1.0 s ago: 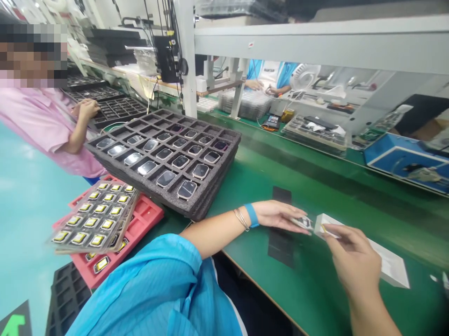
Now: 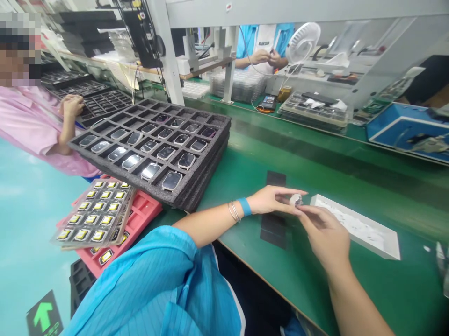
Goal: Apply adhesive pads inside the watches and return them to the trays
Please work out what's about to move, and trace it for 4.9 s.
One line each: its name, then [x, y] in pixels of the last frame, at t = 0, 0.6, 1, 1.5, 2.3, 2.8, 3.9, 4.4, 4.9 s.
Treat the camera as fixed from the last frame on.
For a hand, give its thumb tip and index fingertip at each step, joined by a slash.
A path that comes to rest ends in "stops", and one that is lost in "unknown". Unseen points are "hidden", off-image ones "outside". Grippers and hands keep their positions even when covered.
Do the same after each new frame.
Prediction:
silver smartwatch with yellow battery: [295, 200] [295, 201] [297, 202] [299, 202] [300, 205] [300, 202] [293, 196] [298, 216] [277, 201]
left hand: [302, 215]/[308, 194] [303, 217]/[307, 196] [304, 218]/[308, 197] [303, 220]/[307, 198] [303, 219]/[309, 200] [305, 214]/[300, 192] [299, 200]/[293, 186] [304, 220]/[304, 209] [285, 200]/[285, 197]
right hand: [297, 209]/[296, 209] [299, 210]/[296, 211] [301, 210]/[296, 210] [303, 210]/[300, 211] [300, 211]/[299, 214] [378, 213]/[376, 212] [317, 211]/[316, 204] [312, 211]/[308, 202] [289, 216]/[287, 216]

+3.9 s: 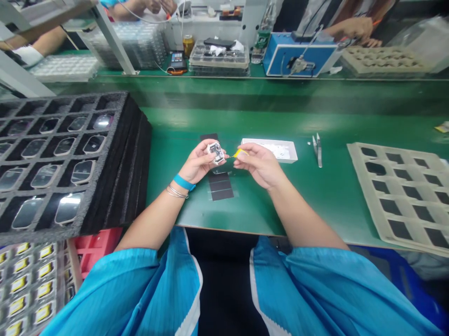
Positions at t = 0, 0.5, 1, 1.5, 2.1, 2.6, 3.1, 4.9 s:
silver smartwatch with yellow battery: [217, 154] [227, 169] [214, 162] [218, 165] [220, 167] [220, 169] [222, 169] [226, 159]
left hand: [219, 155]/[216, 144] [232, 169]/[232, 159] [219, 159]/[218, 156] [221, 163]/[221, 159] [223, 164]/[223, 160] [225, 164]/[225, 162] [225, 166]/[226, 161] [230, 166]/[234, 158]
right hand: [236, 158]/[237, 150] [233, 159]/[229, 153] [229, 170]/[227, 171] [226, 173]/[226, 174] [227, 167]/[233, 167] [223, 169]/[229, 166] [226, 159]/[228, 154] [221, 170]/[222, 153]

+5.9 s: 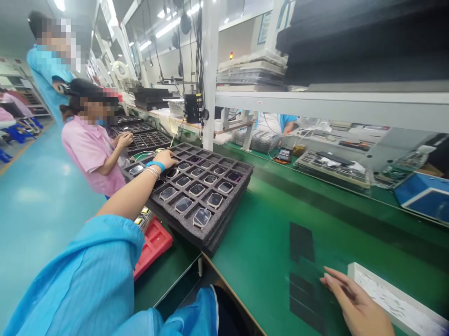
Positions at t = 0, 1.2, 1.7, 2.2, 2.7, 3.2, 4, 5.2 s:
purple smartwatch with yellow battery: hidden [274, 255] [294, 281] [292, 274] [282, 293] [286, 311] [292, 314] [298, 303]
left hand: [177, 162]/[173, 156] [293, 282]/[307, 263] [328, 326]/[324, 286] [319, 314]/[305, 280] [297, 326]/[309, 307] outside/[326, 334] outside/[316, 330] [306, 299]/[318, 311]
right hand: [328, 273]/[323, 269] [356, 303]/[353, 294] [332, 331]/[335, 312] [330, 308]/[316, 295] outside outside outside [349, 310]/[322, 283]

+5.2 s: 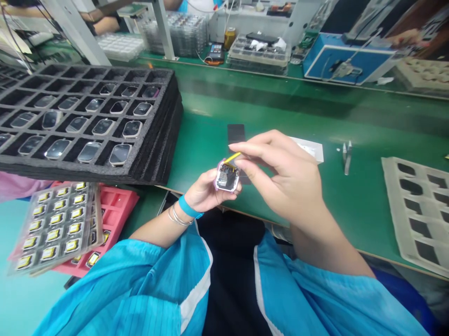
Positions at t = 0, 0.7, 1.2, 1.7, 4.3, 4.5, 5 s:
purple smartwatch with yellow battery: [227, 177] [231, 178] [228, 175] [223, 164] hidden hidden [86, 77]
silver smartwatch with yellow battery: [405, 156] [405, 156] [405, 156] [405, 156] [422, 105] [346, 107] [270, 129]
left hand: [221, 169]/[236, 173] [238, 178]/[236, 181] [237, 173]/[238, 173] [222, 162]/[230, 157] [260, 146]/[261, 141] [270, 134]/[264, 129] [259, 136]/[255, 127]
right hand: [245, 157]/[225, 149] [244, 163]/[231, 151] [238, 161]/[227, 161] [228, 175]/[217, 176] [410, 107]/[422, 101] [325, 118]/[337, 102] [257, 141]/[255, 139]

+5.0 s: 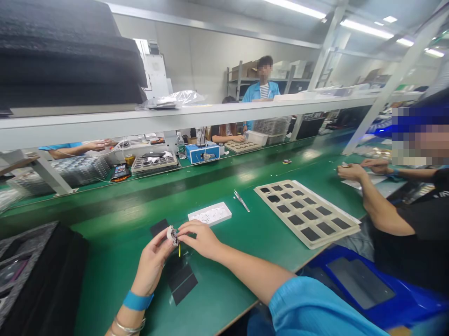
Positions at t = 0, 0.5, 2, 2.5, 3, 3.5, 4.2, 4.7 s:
silver smartwatch with yellow battery: [173, 235] [174, 238] [170, 243] [166, 244] [162, 241] [178, 249] [158, 254] [163, 260]
left hand: [173, 237]/[171, 226] [181, 244]/[174, 231] [176, 249]/[174, 231] [173, 246]/[170, 229] [167, 241]/[166, 230] [183, 248]/[183, 237] [167, 243]/[170, 240] [172, 250]/[172, 248]
right hand: [177, 239]/[174, 238] [178, 246]/[174, 244] [182, 239]/[181, 240] [177, 247]/[179, 234] [181, 239]/[182, 231] [181, 238]/[178, 231] [181, 254]/[179, 254] [181, 259]/[182, 262]

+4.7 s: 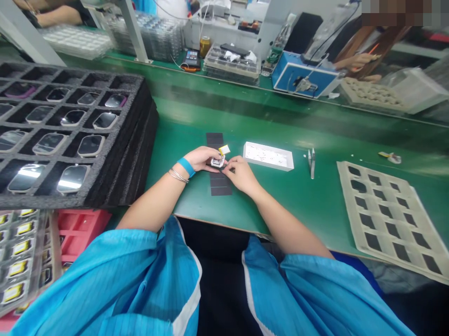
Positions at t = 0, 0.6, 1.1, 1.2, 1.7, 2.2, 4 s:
silver smartwatch with yellow battery: [217, 161] [222, 162] [223, 164] [223, 165] [223, 165] [227, 165] [182, 143]
left hand: [223, 159]/[223, 158] [230, 159]/[226, 157] [232, 162]/[228, 160] [231, 162]/[228, 160] [229, 161]/[227, 159] [233, 165]/[235, 160] [192, 155]/[182, 124]
right hand: [223, 170]/[223, 173] [231, 162]/[234, 164] [227, 163]/[234, 162] [227, 164]/[234, 163] [228, 163]/[231, 158] [234, 155]/[232, 155] [237, 157]/[240, 147]

